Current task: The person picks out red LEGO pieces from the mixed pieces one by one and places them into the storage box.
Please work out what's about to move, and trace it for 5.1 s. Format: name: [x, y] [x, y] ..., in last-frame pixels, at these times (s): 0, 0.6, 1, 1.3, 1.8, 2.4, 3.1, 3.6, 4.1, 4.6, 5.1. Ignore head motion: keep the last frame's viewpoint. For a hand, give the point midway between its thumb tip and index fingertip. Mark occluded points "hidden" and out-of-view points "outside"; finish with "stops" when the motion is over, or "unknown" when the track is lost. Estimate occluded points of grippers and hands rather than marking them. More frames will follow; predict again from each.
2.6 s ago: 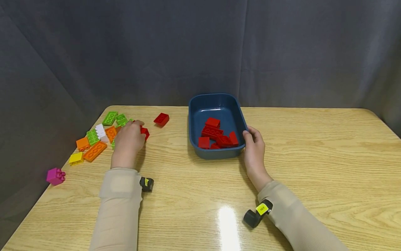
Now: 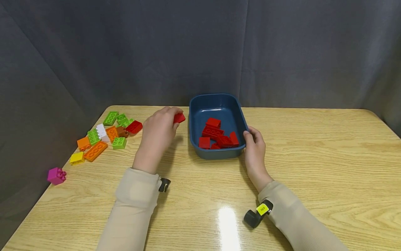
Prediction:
long red LEGO brick: [179, 119] [195, 120] [203, 127] [208, 131] [211, 134] [211, 135] [210, 132] [204, 132] stops
left hand: [182, 118] [197, 121] [204, 126] [209, 129] [212, 134] [212, 134] [211, 129] [203, 123] [192, 116] [175, 114] [171, 116]

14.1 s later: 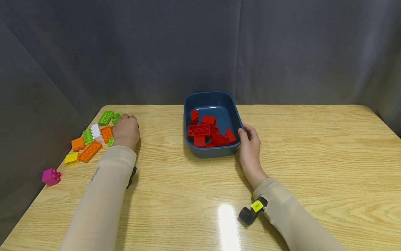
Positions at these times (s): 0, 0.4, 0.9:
left hand: [139, 127] [139, 125] [143, 120]

